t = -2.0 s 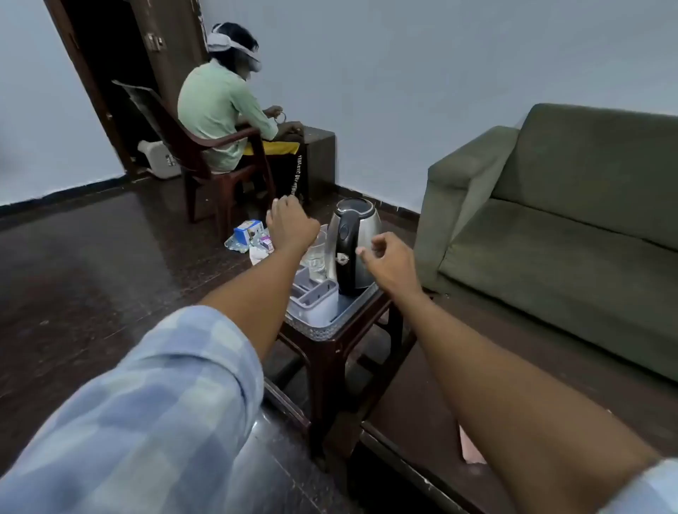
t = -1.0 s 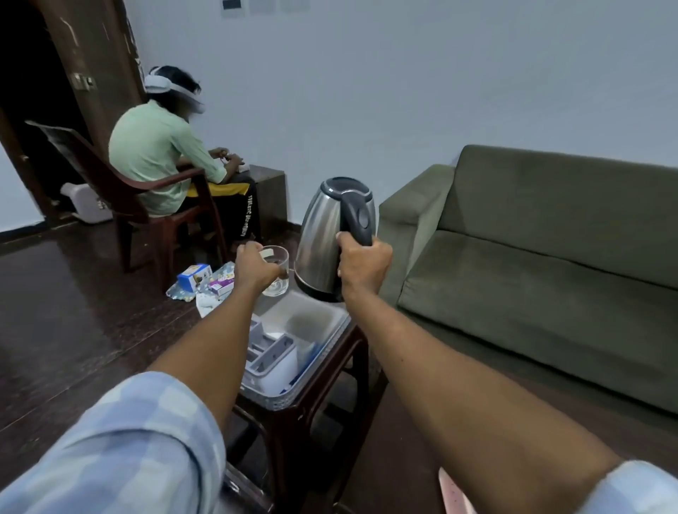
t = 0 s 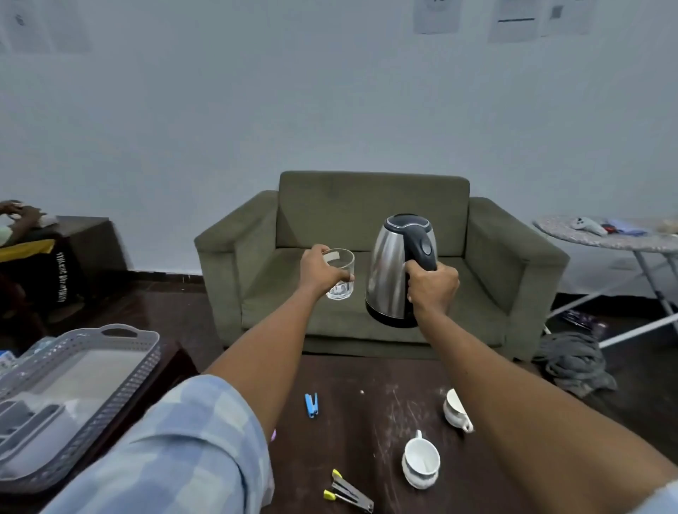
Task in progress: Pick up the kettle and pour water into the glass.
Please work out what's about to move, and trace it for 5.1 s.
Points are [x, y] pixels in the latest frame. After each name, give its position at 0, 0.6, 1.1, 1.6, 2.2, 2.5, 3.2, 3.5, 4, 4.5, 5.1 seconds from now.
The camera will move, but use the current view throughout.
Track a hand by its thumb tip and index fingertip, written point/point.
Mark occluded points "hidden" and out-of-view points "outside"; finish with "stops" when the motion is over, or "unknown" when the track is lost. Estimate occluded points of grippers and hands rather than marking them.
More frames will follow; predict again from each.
steel electric kettle: [400, 270] [419, 340] [408, 359] [401, 355] [402, 352] [403, 350] [409, 353] [414, 353] [408, 361] [395, 358] [423, 361]
clear drinking glass: [339, 273] [352, 365] [350, 375] [347, 374] [347, 375] [348, 374] [349, 374] [351, 374] [351, 375] [353, 374] [371, 372]
left hand: [354, 280]/[329, 253] [362, 374]/[344, 345] [356, 386]/[342, 352] [352, 387]/[344, 352] [353, 389]/[346, 354] [354, 390]/[345, 353] [353, 388]/[347, 355] [355, 387]/[347, 354] [356, 387]/[346, 353] [359, 388]/[347, 353] [379, 386]/[364, 348]
right hand: [412, 268]/[415, 283] [428, 328]/[445, 335] [411, 339]/[424, 340] [389, 333]/[407, 330] [385, 332]/[394, 325] [385, 331]/[397, 323] [387, 337]/[398, 327] [391, 338]/[401, 328] [403, 337]/[412, 334] [405, 345]/[419, 357] [431, 360]/[436, 370]

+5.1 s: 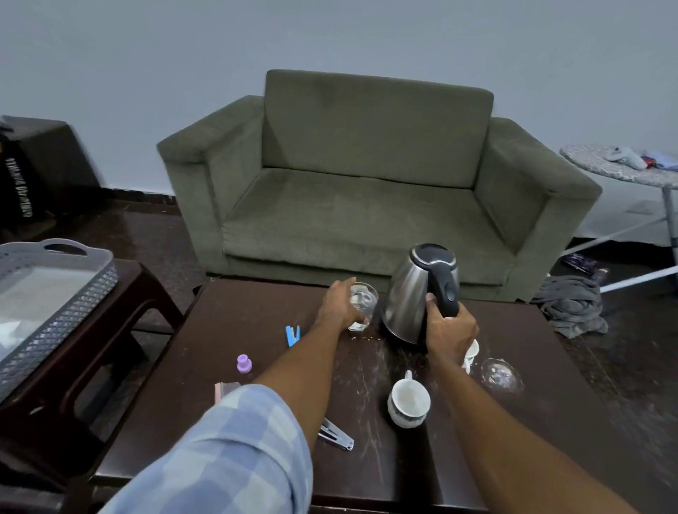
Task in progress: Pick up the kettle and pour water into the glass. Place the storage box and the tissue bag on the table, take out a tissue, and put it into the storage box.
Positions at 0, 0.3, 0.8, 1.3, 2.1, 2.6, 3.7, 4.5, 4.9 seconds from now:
grey compartment storage box: hidden outside outside outside outside [219, 221] [332, 371] [329, 401] [329, 401]
clear zip bag with blue seal: hidden hidden hidden hidden outside [47, 232] [260, 291] [313, 258] [331, 262]
white folded tissue: hidden hidden hidden hidden outside [37, 223] [250, 289] [301, 272] [323, 277]
left hand: [367, 322]/[354, 280] [339, 287]/[312, 243] [95, 213]/[42, 174] outside outside outside [212, 299]/[215, 295] [233, 238]/[219, 206] [314, 164]/[319, 167]
right hand: [431, 296]/[434, 308] [438, 293]/[452, 311] [162, 152]/[216, 129] outside outside [208, 228]/[286, 204] [300, 378]/[375, 365] [346, 239]/[342, 229] [364, 210]/[367, 190]

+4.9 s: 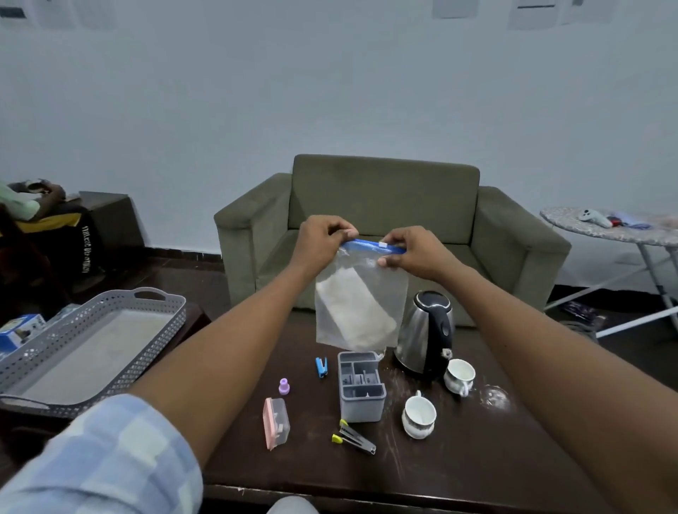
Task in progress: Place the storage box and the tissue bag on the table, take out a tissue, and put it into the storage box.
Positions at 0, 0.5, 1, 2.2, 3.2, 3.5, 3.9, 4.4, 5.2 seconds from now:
clear zip bag with blue seal: [360, 297] [387, 286] [397, 285] [373, 286] [331, 315] [289, 306] [306, 394] [322, 422] [290, 394]
white folded tissue: [355, 307] [387, 295] [400, 298] [368, 293] [388, 257] [375, 312] [365, 359] [368, 366] [360, 384]
left hand: [349, 235]/[352, 237] [392, 230]/[397, 232] [365, 235]/[365, 237] [361, 248]/[368, 231] [300, 303]/[315, 298] [266, 283]/[270, 292] [341, 372]/[348, 349] [351, 384]/[343, 377] [325, 364]/[328, 360]
right hand: [381, 263]/[383, 250] [391, 250]/[397, 244] [418, 244]/[423, 242] [408, 254]/[389, 261] [410, 239]/[409, 238] [395, 289]/[390, 291] [374, 341]/[372, 338] [384, 383]/[384, 360] [368, 413]/[364, 397]

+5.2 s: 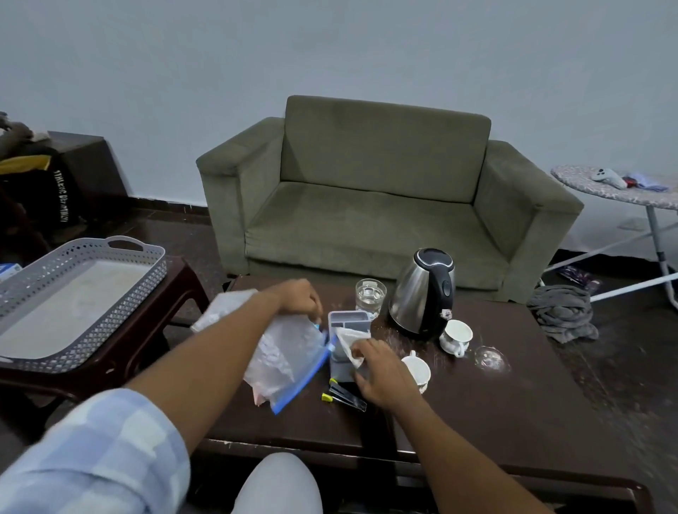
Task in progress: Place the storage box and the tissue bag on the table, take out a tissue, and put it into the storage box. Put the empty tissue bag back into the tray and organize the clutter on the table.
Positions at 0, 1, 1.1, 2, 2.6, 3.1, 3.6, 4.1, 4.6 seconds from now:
clear zip bag with blue seal: [278, 352] [299, 247] [314, 243] [405, 206] [391, 202] [369, 187] [352, 169] [133, 226] [49, 316]
white folded tissue: [352, 343] [327, 288] stops
left hand: [315, 322]/[319, 318] [271, 207]/[278, 211] [286, 200]/[295, 205] [392, 118]/[389, 121] [368, 132]/[366, 126] [332, 106]/[327, 105] [308, 170]/[300, 146] [105, 257]/[79, 218] [46, 337]/[25, 357]
right hand: [359, 373]/[356, 356] [365, 238]/[361, 225] [365, 179]/[357, 175] [391, 114]/[391, 119] [414, 134]/[411, 140] [407, 150]/[414, 157] [396, 162]/[414, 144] [187, 239]/[175, 214] [83, 314]/[107, 306]

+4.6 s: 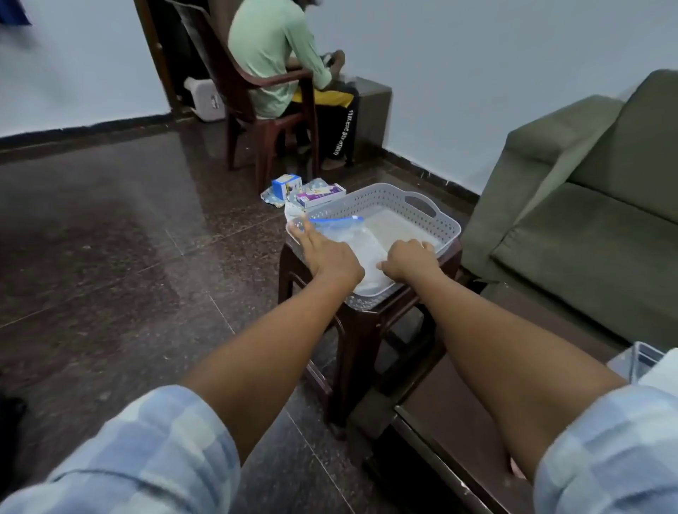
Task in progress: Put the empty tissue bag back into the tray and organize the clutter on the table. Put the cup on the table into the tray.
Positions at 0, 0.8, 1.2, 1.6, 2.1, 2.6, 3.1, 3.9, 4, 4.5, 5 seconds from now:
small pink-lidded container: [550, 454] [550, 454] [529, 462] [479, 233] [383, 238] [316, 242] stops
small yellow-tipped tongs: outside outside outside [547, 321] [366, 267] [370, 273] stops
white teacup: outside outside outside outside outside outside outside outside outside [439, 197] [385, 223]
white teacup: outside outside outside outside outside outside outside outside outside [489, 200] [408, 241]
left hand: [355, 272]/[334, 279] [605, 470]/[571, 408] [553, 497]/[555, 408] [501, 254]/[464, 207] [341, 267]/[329, 244] [478, 279]/[484, 250] outside outside outside [447, 207]/[437, 193] [386, 235]/[386, 213]
right hand: [379, 262]/[393, 262] outside outside [527, 326]/[538, 310] [362, 273]/[370, 255] [586, 356]/[590, 330] outside outside outside [477, 207]/[500, 197] [409, 246]/[418, 236]

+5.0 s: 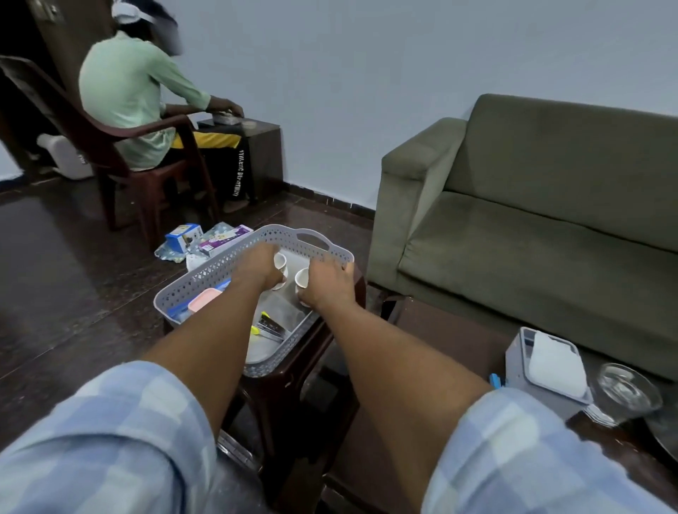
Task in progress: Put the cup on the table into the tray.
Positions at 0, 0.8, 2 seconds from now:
left hand: [280, 280]/[276, 257] [473, 436]/[468, 413] [247, 299]/[253, 293]
right hand: [304, 288]/[311, 275] [501, 405]/[497, 387] [287, 311]/[284, 304]

